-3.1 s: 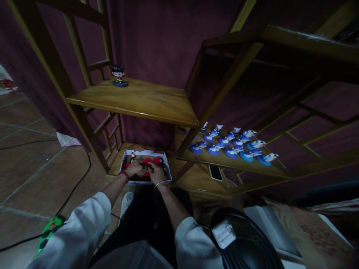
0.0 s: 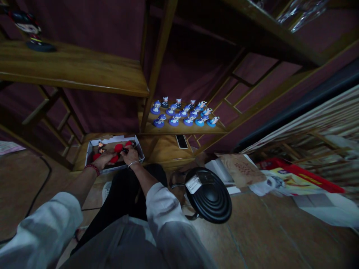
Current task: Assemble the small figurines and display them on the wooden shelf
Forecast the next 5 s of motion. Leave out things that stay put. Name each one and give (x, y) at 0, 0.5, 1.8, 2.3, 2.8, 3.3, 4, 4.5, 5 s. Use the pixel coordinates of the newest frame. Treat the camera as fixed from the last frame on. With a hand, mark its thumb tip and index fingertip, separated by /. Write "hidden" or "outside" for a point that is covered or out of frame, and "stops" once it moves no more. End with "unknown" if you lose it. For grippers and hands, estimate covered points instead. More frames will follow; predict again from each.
black-haired figurine with red base: (119, 155) (121, 154) (120, 151) (117, 152) (118, 150) (117, 150) (117, 148) (114, 146) (112, 142)
right hand: (122, 152)/(124, 148) (123, 152)/(124, 148) (124, 148)/(124, 145) (124, 148)/(125, 146) (120, 149)/(121, 146) (119, 149)/(121, 146) (120, 148)/(121, 145) (118, 146)/(118, 141) (114, 143)/(115, 138)

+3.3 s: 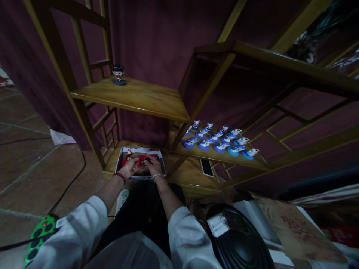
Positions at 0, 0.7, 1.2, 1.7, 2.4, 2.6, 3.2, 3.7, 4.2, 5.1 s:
black-haired figurine with red base: (143, 161) (143, 160) (143, 157) (143, 154) (141, 151) (141, 151) (141, 152) (141, 152) (141, 152) (143, 154)
left hand: (140, 160)/(141, 160) (137, 158)/(140, 157) (137, 157)/(139, 154) (136, 154)/(138, 151) (134, 153)/(136, 147) (134, 154)/(136, 146) (135, 155)/(137, 147) (135, 156)/(137, 148) (135, 156)/(137, 151) (140, 160)/(139, 152)
right hand: (145, 160)/(147, 158) (146, 160)/(147, 157) (146, 158)/(146, 154) (145, 155)/(146, 150) (143, 155)/(143, 149) (143, 155)/(143, 150) (143, 156)/(143, 152) (144, 155)/(140, 150) (142, 154)/(138, 150) (142, 155)/(141, 154)

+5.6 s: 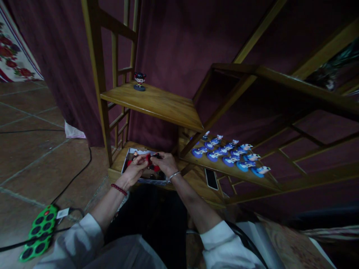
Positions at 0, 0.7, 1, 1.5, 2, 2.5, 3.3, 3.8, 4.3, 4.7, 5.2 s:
black-haired figurine with red base: (153, 158) (150, 155) (149, 155) (148, 157) (147, 158) (149, 159) (147, 158) (145, 165) (146, 168) stops
left hand: (149, 162)/(149, 155) (145, 157)/(147, 153) (144, 156)/(147, 155) (142, 154)/(146, 155) (141, 159)/(144, 159) (145, 161)/(147, 161) (144, 160)/(146, 158) (146, 167)/(145, 165) (148, 173)/(149, 168) (146, 175)/(149, 170) (144, 175)/(148, 169)
right hand: (151, 157)/(151, 158) (151, 153)/(151, 150) (151, 154)/(150, 146) (149, 160)/(145, 152) (148, 159)/(145, 153) (148, 159)/(147, 155) (147, 160)/(147, 149) (145, 167)/(145, 164) (146, 171)/(147, 169) stops

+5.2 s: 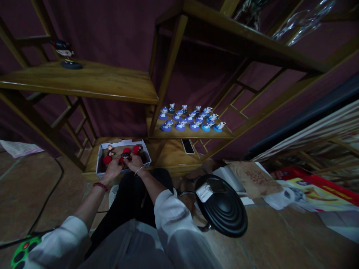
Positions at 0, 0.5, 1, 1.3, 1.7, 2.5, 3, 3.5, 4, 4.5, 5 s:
black-haired figurine with red base: (125, 158) (124, 158) (124, 159) (124, 158) (125, 158) (122, 153) (115, 150) (108, 149) (94, 143) (76, 122) (57, 66)
left hand: (123, 165)/(127, 158) (123, 164)/(126, 159) (122, 165)/(125, 159) (123, 165)/(126, 159) (123, 166)/(126, 160) (120, 159)/(123, 155) (116, 159)/(118, 153) (109, 159)/(110, 151) (93, 155)/(98, 142) (71, 140)/(74, 125) (57, 90)/(59, 78)
right hand: (125, 160)/(126, 157) (125, 160)/(126, 158) (125, 160)/(127, 158) (125, 161)/(127, 158) (125, 161)/(127, 158) (124, 156)/(123, 153) (117, 154)/(115, 150) (109, 154)/(108, 149) (89, 161)/(94, 145) (72, 144)/(78, 128) (48, 95)/(61, 77)

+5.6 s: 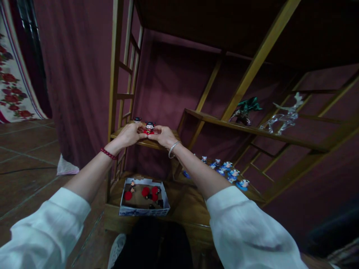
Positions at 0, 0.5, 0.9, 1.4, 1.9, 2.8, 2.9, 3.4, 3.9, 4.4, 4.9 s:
left hand: (148, 136)/(147, 131) (139, 131)/(139, 131) (142, 132)/(141, 129) (142, 131)/(143, 129) (141, 130)/(142, 129) (142, 129)/(143, 128) (142, 129)/(143, 128) (142, 129)/(144, 128) (142, 130)/(142, 128) (144, 137)/(146, 138) (144, 166)/(146, 168)
right hand: (147, 137)/(148, 132) (149, 133)/(151, 130) (148, 131)/(151, 128) (149, 131)/(152, 128) (148, 130)/(151, 129) (147, 130)/(151, 129) (147, 130)/(151, 129) (149, 131)/(152, 129) (151, 130)/(154, 127) (150, 139)/(146, 135) (150, 166)/(144, 164)

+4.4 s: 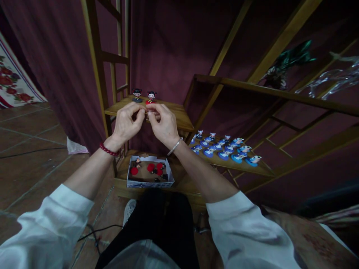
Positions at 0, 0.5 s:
left hand: (143, 111)/(147, 112) (146, 145)/(149, 146)
right hand: (150, 112)/(145, 108) (153, 144)/(146, 142)

